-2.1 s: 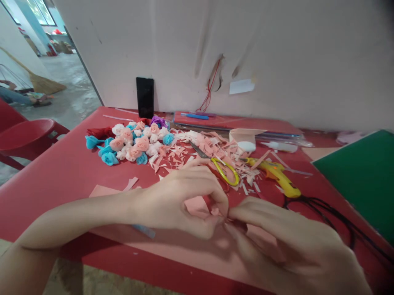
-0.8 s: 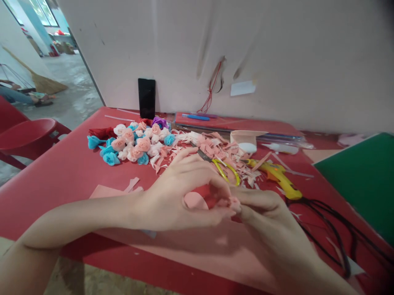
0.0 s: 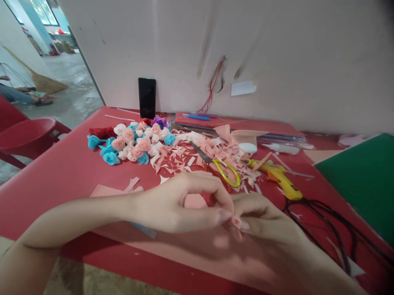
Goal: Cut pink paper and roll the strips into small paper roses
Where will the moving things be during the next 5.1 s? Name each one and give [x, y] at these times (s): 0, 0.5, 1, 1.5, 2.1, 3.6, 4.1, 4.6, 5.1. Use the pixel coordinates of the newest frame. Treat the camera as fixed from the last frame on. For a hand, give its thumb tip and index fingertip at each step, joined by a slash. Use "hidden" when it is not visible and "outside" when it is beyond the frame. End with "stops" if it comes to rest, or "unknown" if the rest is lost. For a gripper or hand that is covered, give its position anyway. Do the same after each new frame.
small pink paper rosebud: [236, 221] [230, 220] [231, 200] [231, 202] [228, 200] [231, 210] [237, 205] [235, 204] [233, 206]
left hand: [231, 216]/[225, 225] [227, 216]/[223, 228] [216, 204]/[211, 206] [229, 203]/[226, 201] [204, 198]/[205, 201] [224, 197]/[223, 201] [225, 205]/[229, 211] [229, 207]/[227, 207] [232, 210]/[222, 209]
right hand: [229, 222]/[237, 247] [228, 223]/[230, 230] [225, 209]/[234, 238] [226, 213]/[236, 247] [224, 210]/[235, 249] [221, 204]/[216, 222] [222, 203]/[220, 217] [221, 200]/[219, 213] [221, 198]/[217, 213]

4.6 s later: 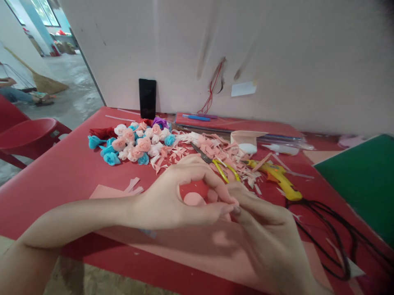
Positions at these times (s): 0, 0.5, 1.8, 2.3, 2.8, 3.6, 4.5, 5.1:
small pink paper rosebud: [235, 204] [233, 207] [233, 210] [231, 208] [231, 208] [221, 233] [232, 211] [225, 199]
left hand: [229, 207]/[227, 207] [232, 210]/[221, 209] [231, 204]/[221, 213] [224, 193]/[219, 208] [224, 188]/[227, 205] [230, 235]/[215, 237] [234, 208]/[226, 209] [227, 207]/[226, 209]
right hand: [221, 200]/[219, 213] [220, 199]/[217, 214] [230, 198]/[224, 209] [230, 198]/[222, 206] [224, 208]/[221, 229] [218, 231]/[216, 251] [217, 204]/[211, 216] [219, 201]/[218, 217]

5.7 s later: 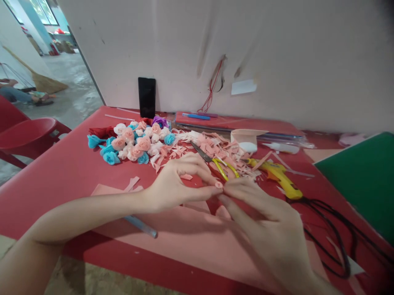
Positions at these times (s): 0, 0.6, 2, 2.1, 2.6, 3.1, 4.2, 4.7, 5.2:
small pink paper rosebud: [219, 186] [221, 185] [175, 228] [175, 228] [175, 228] [176, 229] [176, 228] [176, 228] [178, 220]
pink paper petal: hidden hidden hidden hidden hidden hidden [155, 194] [152, 192] [174, 198]
left hand: [220, 191]/[218, 194] [211, 183]/[218, 176] [152, 198]/[155, 195] [151, 198]/[156, 197] [151, 197]/[157, 200] [158, 193]/[159, 197] [155, 195]/[158, 198] [154, 187]/[152, 194] [176, 194]/[176, 186]
right hand: [222, 193]/[218, 200] [229, 184]/[225, 195] [177, 231]/[170, 238] [177, 231]/[170, 238] [177, 230]/[170, 238] [179, 230]/[171, 237] [179, 230]/[172, 239] [177, 231]/[171, 239] [182, 222]/[176, 231]

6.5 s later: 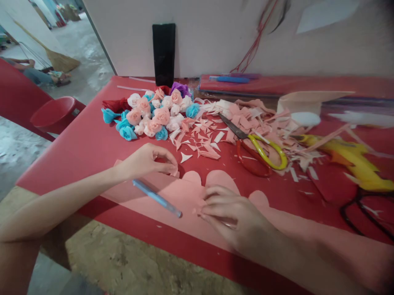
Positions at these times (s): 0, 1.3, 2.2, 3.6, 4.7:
small pink paper rosebud: [198, 211] hidden [196, 212] [294, 186] [308, 206]
pink paper petal: [175, 173] hidden hidden [284, 177] [296, 194]
left hand: [176, 169]/[176, 172] [179, 175]/[178, 178] [174, 171]/[180, 175] [291, 178]/[294, 173] [294, 213]/[340, 203]
right hand: [203, 210]/[198, 226] [204, 225]/[197, 228] [200, 211]/[204, 230] [278, 194]/[275, 213] [276, 196]/[265, 221]

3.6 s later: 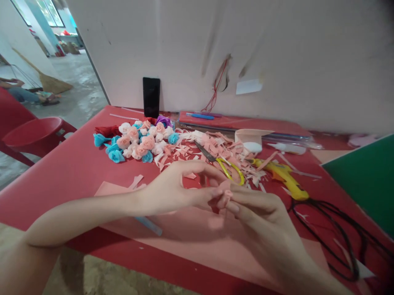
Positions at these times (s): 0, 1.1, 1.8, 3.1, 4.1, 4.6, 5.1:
small pink paper rosebud: [227, 195] [232, 207] [224, 211] [226, 215] [224, 201] [226, 209] [226, 202]
pink paper petal: [222, 189] [225, 200] [217, 191] [224, 213] [222, 202] hidden hidden
left hand: [225, 190]/[228, 187] [226, 212]/[241, 202] [222, 189]/[225, 189] [222, 222]/[233, 221] [222, 209]/[233, 206] [224, 217]/[233, 215] [226, 210]/[234, 213]
right hand: [220, 201]/[218, 214] [219, 202]/[214, 220] [213, 210]/[209, 226] [227, 228]/[232, 242] [221, 211]/[220, 226] [224, 213]/[226, 241] [222, 214]/[214, 229]

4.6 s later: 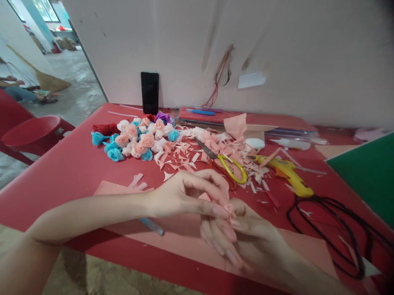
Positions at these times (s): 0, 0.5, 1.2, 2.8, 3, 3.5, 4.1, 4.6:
small pink paper rosebud: [230, 210] [229, 203] [229, 201] [229, 221] [240, 203] [248, 196] [230, 206] [234, 199]
left hand: [227, 218]/[238, 217] [229, 210]/[238, 214] [230, 203]/[231, 206] [230, 211]/[228, 219] [224, 197]/[233, 207] [224, 193]/[232, 173] [226, 196]/[241, 203] [228, 205]/[244, 198]
right hand: [227, 214]/[230, 243] [225, 214]/[217, 231] [227, 201]/[223, 215] [224, 206]/[225, 213] [235, 200]/[227, 211] [233, 196]/[224, 213] [229, 200]/[223, 216] [229, 198]/[227, 217]

